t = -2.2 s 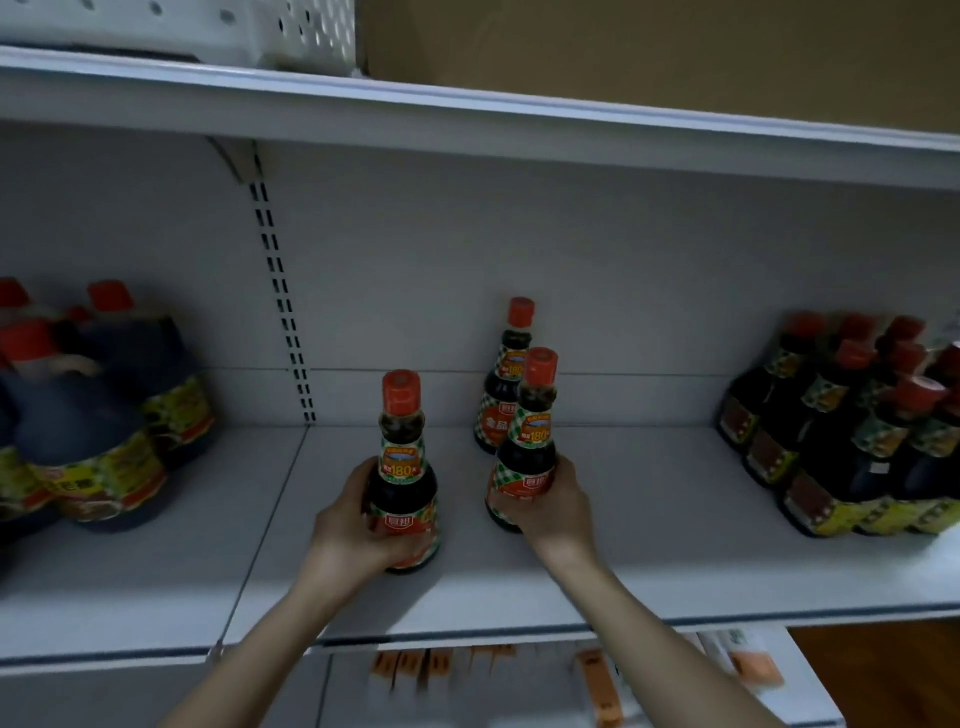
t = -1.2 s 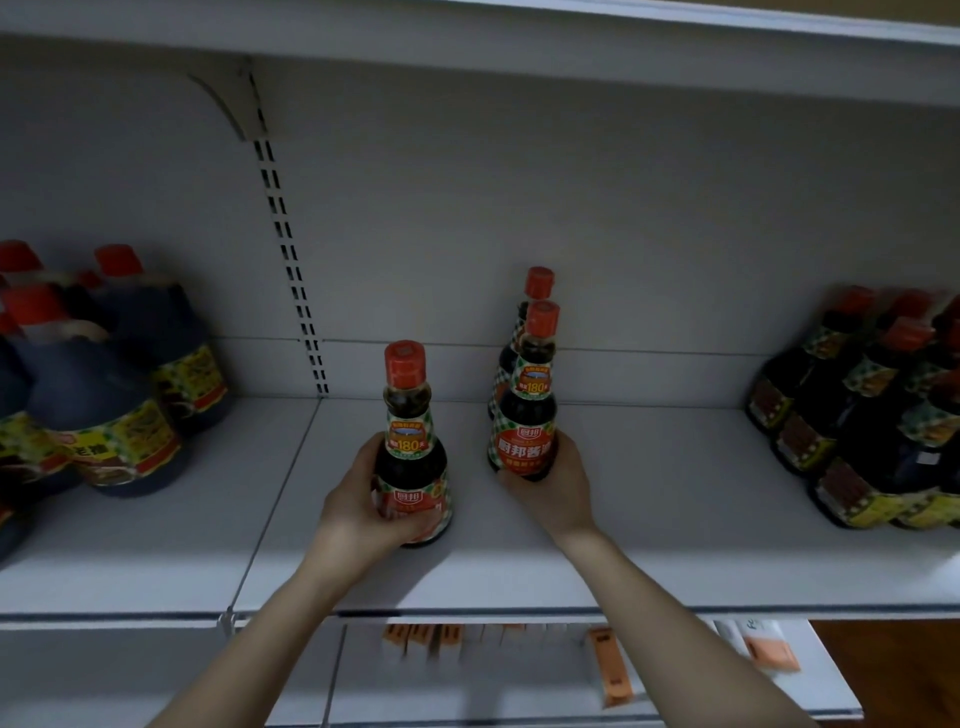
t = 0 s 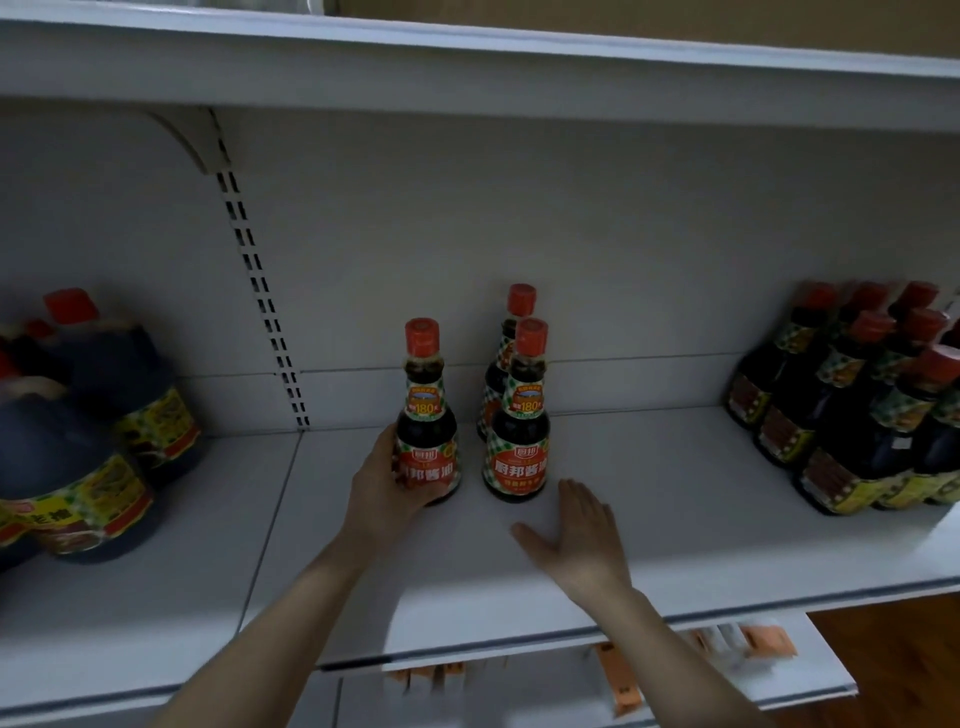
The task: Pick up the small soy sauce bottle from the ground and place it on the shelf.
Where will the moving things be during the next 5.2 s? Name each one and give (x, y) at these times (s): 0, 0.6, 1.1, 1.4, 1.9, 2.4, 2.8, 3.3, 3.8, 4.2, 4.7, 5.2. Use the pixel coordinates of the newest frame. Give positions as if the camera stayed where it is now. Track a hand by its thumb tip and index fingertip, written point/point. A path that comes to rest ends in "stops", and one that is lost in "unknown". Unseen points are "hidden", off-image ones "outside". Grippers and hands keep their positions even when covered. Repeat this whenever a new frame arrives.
small red-capped soy sauce bottle: (426, 419) (442, 375) stops
left hand: (451, 483)/(417, 421) (465, 434)/(432, 398) (466, 443)/(433, 400) (466, 442)/(432, 401) (452, 448)/(389, 414) (164, 706)/(126, 598) outside unknown
right hand: (512, 520)/(561, 472) (519, 524)/(564, 469) (520, 523)/(563, 471) (520, 524)/(561, 471) (527, 524)/(561, 469) (376, 573)/(424, 510) outside outside outside outside outside outside

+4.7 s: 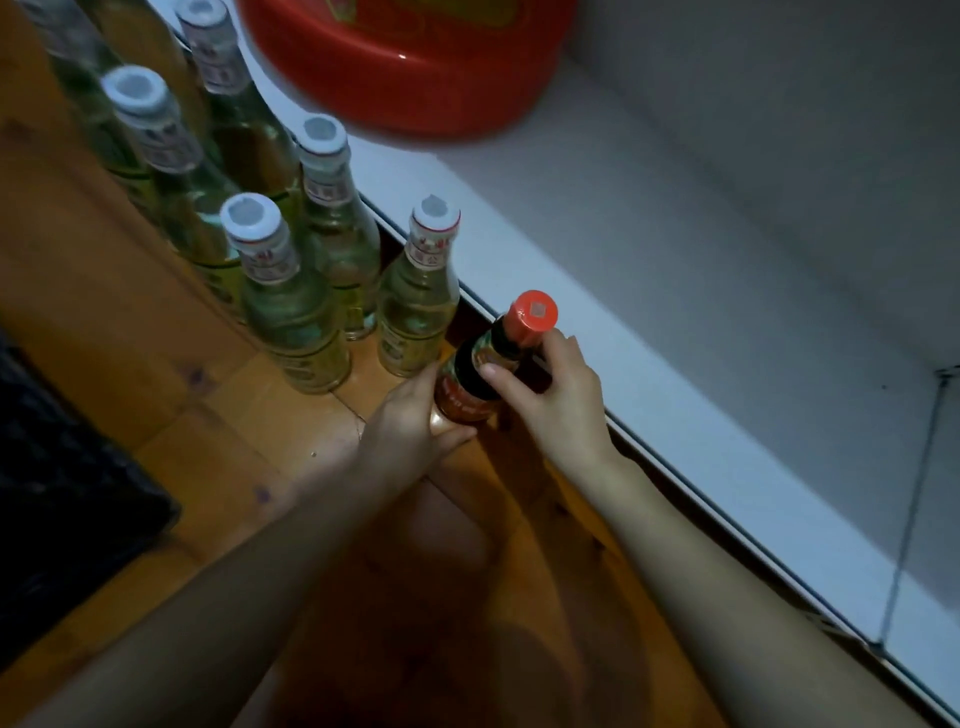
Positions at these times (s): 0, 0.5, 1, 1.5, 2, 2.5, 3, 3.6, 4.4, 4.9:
small red-capped soy sauce bottle: (489, 365) (474, 394) hidden hidden hidden hidden hidden hidden hidden hidden
left hand: (478, 434)/(443, 359) (472, 463)/(440, 392) unknown
right hand: (481, 364)/(504, 328) (466, 397)/(483, 349) unknown

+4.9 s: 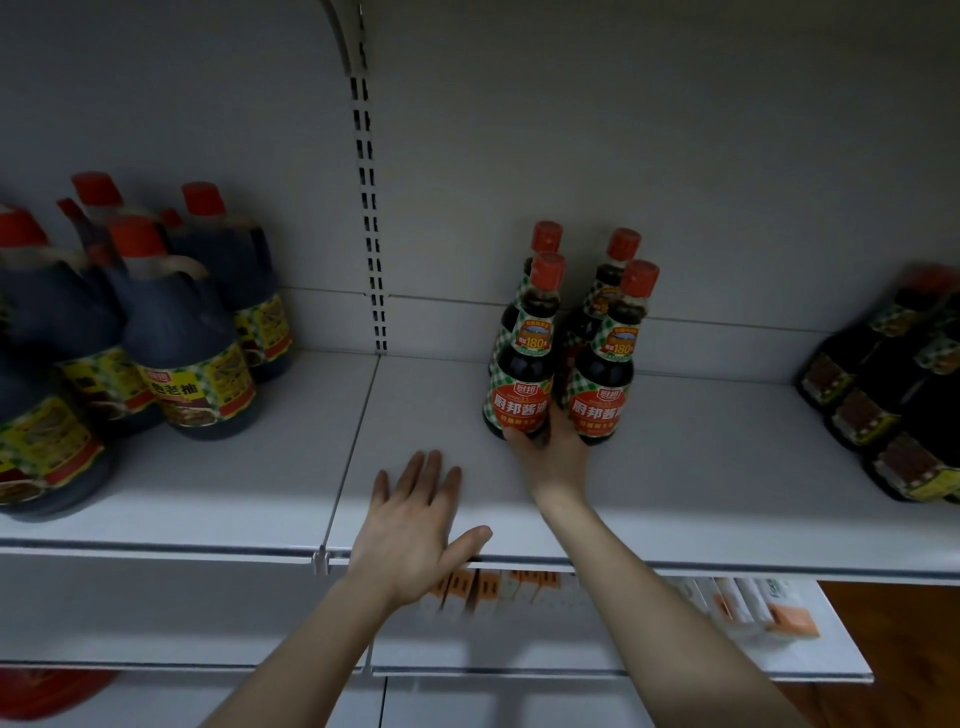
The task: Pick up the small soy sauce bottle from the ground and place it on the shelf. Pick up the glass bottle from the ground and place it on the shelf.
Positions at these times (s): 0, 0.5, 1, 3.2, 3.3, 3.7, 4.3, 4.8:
left hand: (486, 527)/(460, 459) (488, 527)/(457, 458) (456, 526)/(424, 451) unknown
right hand: (508, 423)/(533, 394) (507, 425)/(525, 415) (504, 475)/(528, 432) outside outside outside outside outside

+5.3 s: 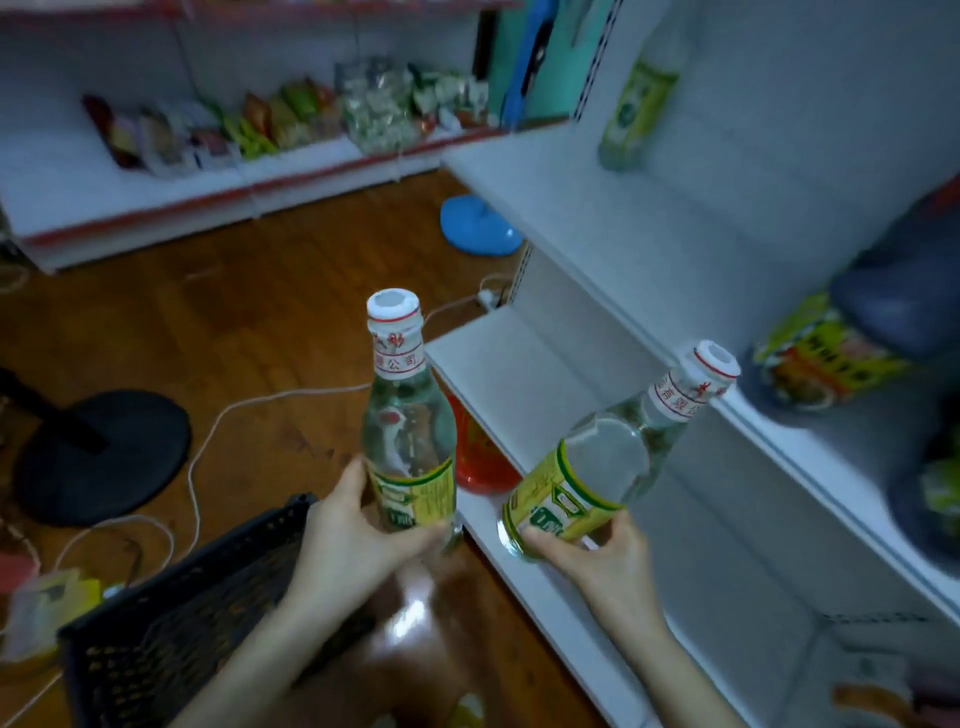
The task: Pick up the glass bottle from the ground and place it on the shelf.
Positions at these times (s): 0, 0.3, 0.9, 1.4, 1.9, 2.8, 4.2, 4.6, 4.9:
clear glass bottle with yellow label: (408, 435) (524, 319) (644, 111) (623, 132) (629, 127) (701, 99) stops
clear glass bottle with yellow label: (603, 462) (747, 332) (797, 162) (734, 177) (714, 181) (726, 182) (730, 175) (746, 139) (750, 131)
left hand: (452, 537)/(407, 476) (556, 451)/(511, 350) (643, 229)/(623, 147) (610, 204)/(600, 154) (607, 212)/(607, 152) (670, 175)/(648, 151) (637, 197)/(636, 178) (624, 203)/(623, 206) (624, 202)/(624, 205)
right hand: (525, 546)/(556, 506) (643, 444)/(671, 395) (697, 249)/(738, 217) (648, 235)/(693, 215) (640, 236)/(692, 218) (652, 227)/(696, 227) (650, 242)/(688, 221) (674, 194)/(705, 186) (682, 186)/(718, 175)

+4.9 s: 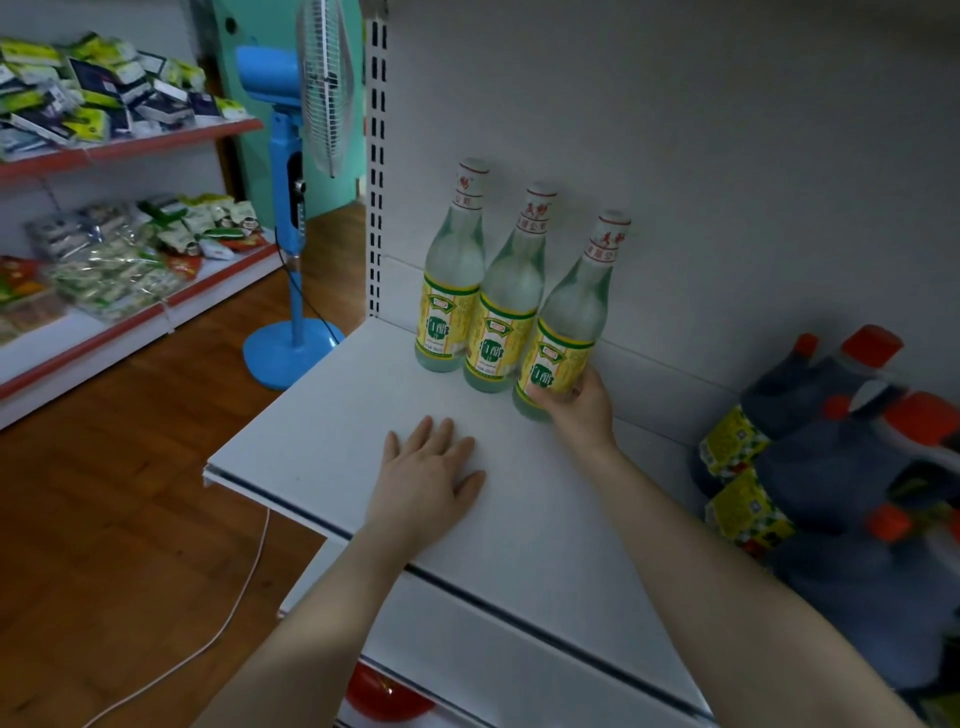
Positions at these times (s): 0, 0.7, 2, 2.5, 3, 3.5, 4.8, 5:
left hand: (482, 473)/(473, 432) (482, 472)/(470, 432) (450, 475)/(427, 446) outside outside outside outside outside
right hand: (524, 391)/(553, 365) (526, 384)/(555, 366) (530, 476)/(555, 429) outside outside outside outside outside

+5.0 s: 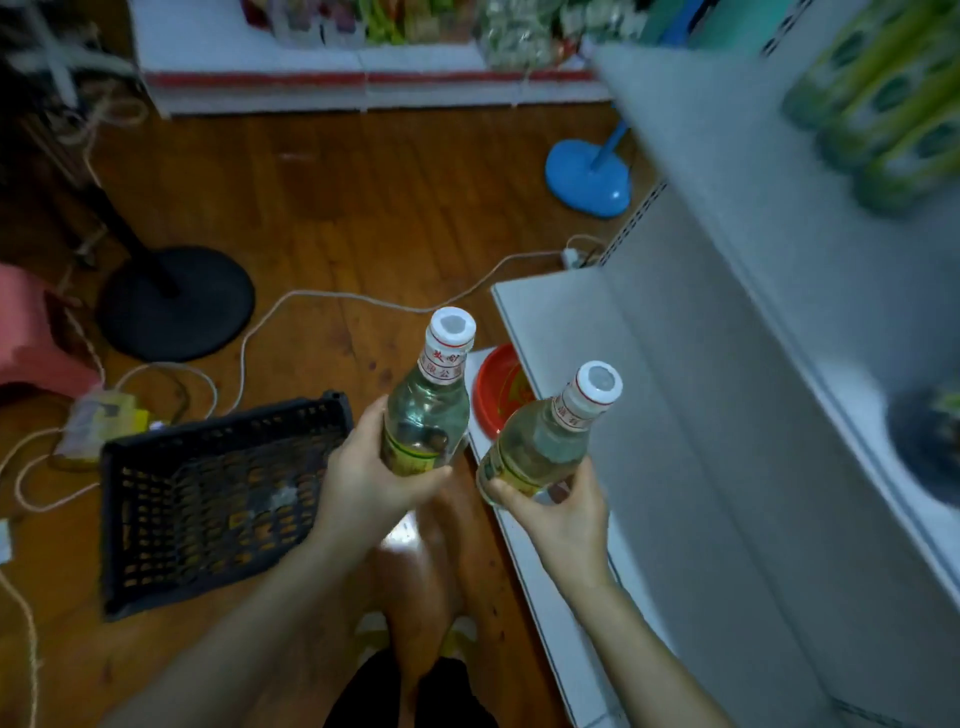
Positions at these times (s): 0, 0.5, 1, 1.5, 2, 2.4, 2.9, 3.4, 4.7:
clear glass bottle with yellow label: (426, 408) (669, 150) (882, 4) (877, 29) (875, 26) outside outside outside outside
clear glass bottle with yellow label: (542, 440) (847, 240) outside outside outside outside outside outside (940, 51)
left hand: (449, 475)/(415, 396) (687, 253)/(647, 126) (870, 112)/(851, 12) (860, 113)/(844, 38) (806, 148)/(818, 66) (825, 98)/(796, 46) (829, 86)/(825, 38) (815, 99)/(808, 60) (766, 116)/(738, 93)
right hand: (485, 488)/(539, 433) (741, 309)/(824, 249) (891, 199)/outside (883, 164)/outside (871, 174)/(946, 149) (859, 182)/(936, 151) (856, 183)/(926, 159) (861, 173)/(933, 154) (845, 97)/(905, 88)

